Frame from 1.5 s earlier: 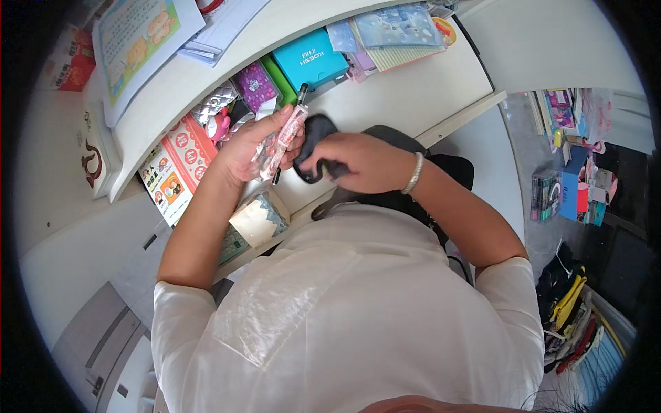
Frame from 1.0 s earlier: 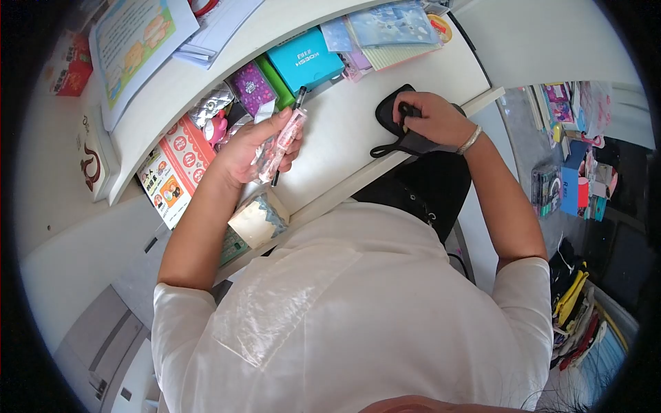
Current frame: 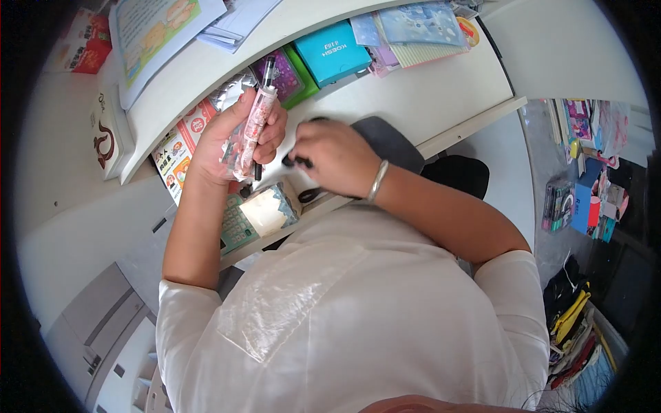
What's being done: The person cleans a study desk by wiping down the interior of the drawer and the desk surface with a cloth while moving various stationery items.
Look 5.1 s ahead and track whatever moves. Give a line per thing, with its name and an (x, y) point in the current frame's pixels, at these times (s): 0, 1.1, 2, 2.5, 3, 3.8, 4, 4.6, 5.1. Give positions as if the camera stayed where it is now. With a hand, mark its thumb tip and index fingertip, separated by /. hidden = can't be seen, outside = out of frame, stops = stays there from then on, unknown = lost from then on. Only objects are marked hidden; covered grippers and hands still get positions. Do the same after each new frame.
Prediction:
bunch of pens with pink plastic wrapper: (251, 129) (243, 132) (292, 145) (287, 143) (284, 137) (244, 122) (247, 123) (254, 124) (252, 127)
gray and yellow cleaning cloth: (372, 142) (433, 126) (419, 133) (416, 130) (403, 140) (408, 135) (411, 128) stops
left hand: (243, 84)/(268, 121) (236, 89)/(260, 123) (305, 115)/(308, 130) (294, 107)/(305, 129) (290, 98)/(302, 126) (236, 81)/(256, 111) unknown
right hand: (306, 166)/(302, 162) (384, 153)/(382, 152) (367, 165)/(366, 163) (363, 168)/(369, 167) (336, 175)/(335, 174) (377, 101)/(378, 98) (344, 103)/(343, 101) (339, 109)/(340, 108) (354, 100)/(352, 97)

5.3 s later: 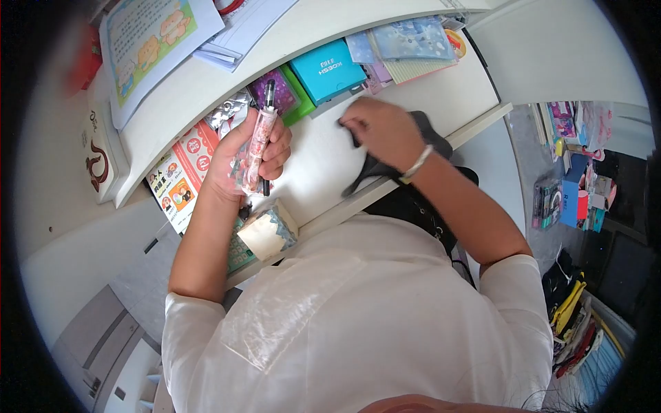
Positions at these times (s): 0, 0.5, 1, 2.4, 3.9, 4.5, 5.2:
bunch of pens with pink plastic wrapper: (256, 148) (258, 148) (241, 151) (228, 143) (226, 143) (233, 144) (240, 143)
gray and yellow cleaning cloth: (403, 147) (402, 151) (401, 148) (379, 145) (401, 141) (458, 121) (422, 114)
left hand: (248, 105)/(268, 139) (248, 107)/(269, 142) (227, 111)/(251, 147) (214, 101)/(240, 133) (212, 101)/(236, 134) (219, 102)/(242, 135) (228, 103)/(249, 134)
right hand: (349, 123)/(349, 121) (371, 121)/(367, 118) (376, 112)/(375, 109) (302, 158)/(297, 159) (348, 167)/(340, 168) (421, 126)/(419, 124) (371, 162)/(373, 163)

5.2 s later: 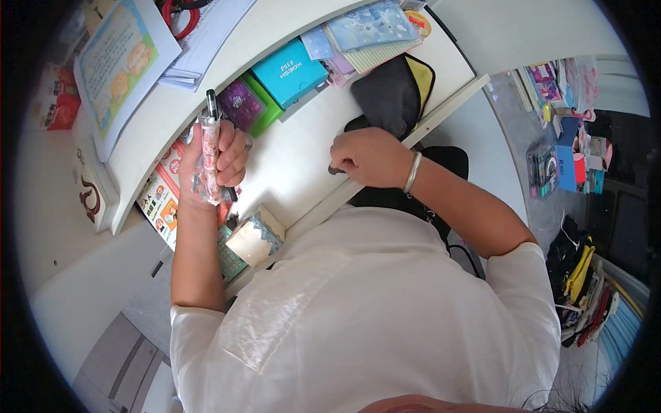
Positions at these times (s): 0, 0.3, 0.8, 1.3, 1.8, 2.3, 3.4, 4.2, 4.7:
bunch of pens with pink plastic wrapper: (211, 158) (212, 158) (212, 158) (216, 157) (216, 157) (218, 158) stops
gray and yellow cleaning cloth: (390, 98) (393, 97) (398, 92) (387, 100) (416, 93) (407, 94) (410, 96) (402, 98) (315, 147)
left hand: (194, 122)/(218, 148) (194, 120)/(220, 149) (195, 122)/(221, 150) (199, 120)/(224, 148) (198, 122)/(224, 150) (201, 122)/(226, 152) (207, 122)/(231, 150) stops
right hand: (347, 155)/(349, 155) (349, 159)/(352, 158) (337, 143)/(342, 142) (307, 158)/(313, 157) (353, 164)/(357, 159) (344, 169)/(346, 167) (345, 168)/(349, 163) (367, 142)/(398, 76) (311, 201)/(290, 181)

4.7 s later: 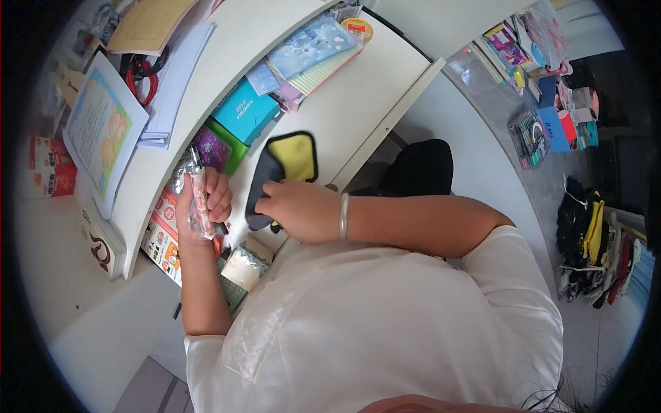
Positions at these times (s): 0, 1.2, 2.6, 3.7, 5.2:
bunch of pens with pink plastic wrapper: (200, 201) (204, 201) (209, 195) (209, 196) (142, 231)
gray and yellow cleaning cloth: (281, 173) (432, 43) (372, 86) (428, 59) (376, 89)
left hand: (183, 171)/(206, 191) (187, 170)/(209, 192) (194, 168)/(215, 189) (194, 168)/(214, 189) (114, 199)/(146, 217)
right hand: (288, 223)/(265, 209) (445, 45)/(439, 40) (383, 97)/(374, 79) (436, 57)/(424, 52) (377, 88)/(365, 77)

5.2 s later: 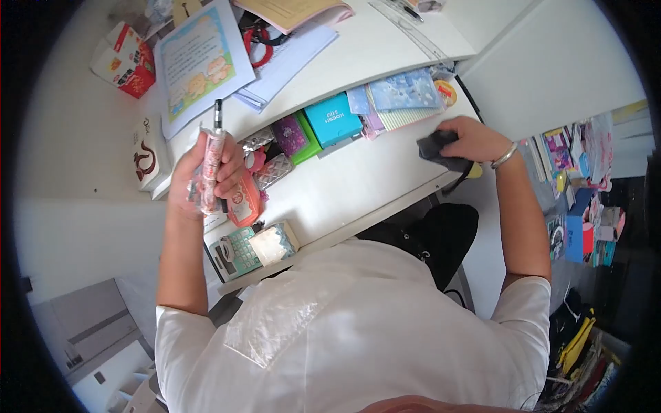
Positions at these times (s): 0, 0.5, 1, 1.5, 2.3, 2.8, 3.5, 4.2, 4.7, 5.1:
bunch of pens with pink plastic wrapper: (211, 167) (145, 200) (160, 180) (122, 208) (147, 202) (137, 216) (145, 210) (170, 199) (172, 194) (170, 191)
gray and yellow cleaning cloth: (444, 151) (370, 44) (331, 88) (392, 39) stops
small cream and blue box: (275, 244) (275, 244) (275, 244) (275, 244) (468, 119) (463, 120) stops
small black clip: (257, 226) (257, 226) (257, 226) (257, 226) (257, 226) (257, 226) (269, 219) (312, 168) (456, 3) outside
left hand: (201, 127)/(221, 159) (122, 164)/(151, 189) (143, 145)/(165, 169) (97, 181)/(121, 191) (128, 183)/(146, 193) (114, 192)/(135, 202) (124, 187)/(144, 198) (150, 173)/(173, 187) (155, 166)/(177, 183) (154, 166)/(176, 180)
right hand: (445, 151)/(439, 137) (375, 52)/(371, 36) (343, 97)/(321, 84) (320, 119)/(293, 79) (465, 123)/(480, 105) (271, 229)/(257, 224) (275, 221)/(261, 211) (324, 170)/(300, 145) (450, 8)/outside outside

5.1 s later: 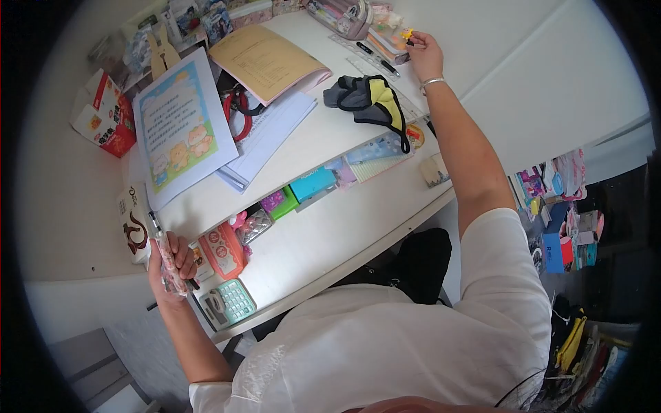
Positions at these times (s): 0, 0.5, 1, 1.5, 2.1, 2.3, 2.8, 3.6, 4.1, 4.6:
bunch of pens with pink plastic wrapper: (167, 261) (167, 262) (164, 260) (137, 291) (137, 286) (140, 277) (148, 273) (138, 285) (130, 287) (138, 280)
tiny pink item: (247, 251) (247, 251) (247, 251) (248, 251) (249, 251) (253, 250) (386, 58) hidden hidden hidden
mint green calculator: (228, 304) (228, 304) (228, 304) (228, 304) (228, 304) (228, 304) (228, 304) (228, 304) (225, 304) (392, 193)
small coiled white cable: (217, 303) (217, 303) (217, 303) (217, 303) (217, 303) (217, 303) (217, 303) (217, 303) (217, 303) (396, 183)
left hand: (148, 237)/(171, 251) (147, 238)/(170, 253) (145, 238)/(167, 251) (113, 270)/(135, 280) (111, 266)/(135, 274) (119, 258)/(139, 268) (127, 251)/(149, 263) (113, 264)/(138, 270) (105, 269)/(129, 279) (117, 259)/(137, 269)
right hand: (406, 46)/(412, 35) (405, 46)/(408, 34) (393, 78)/(396, 67) (248, 270)/(237, 259) (251, 261)/(245, 250) (256, 255)/(254, 251) (389, 62)/(389, 61) (232, 306)/(212, 298) (221, 314)/(209, 296) (395, 185)/(394, 172)

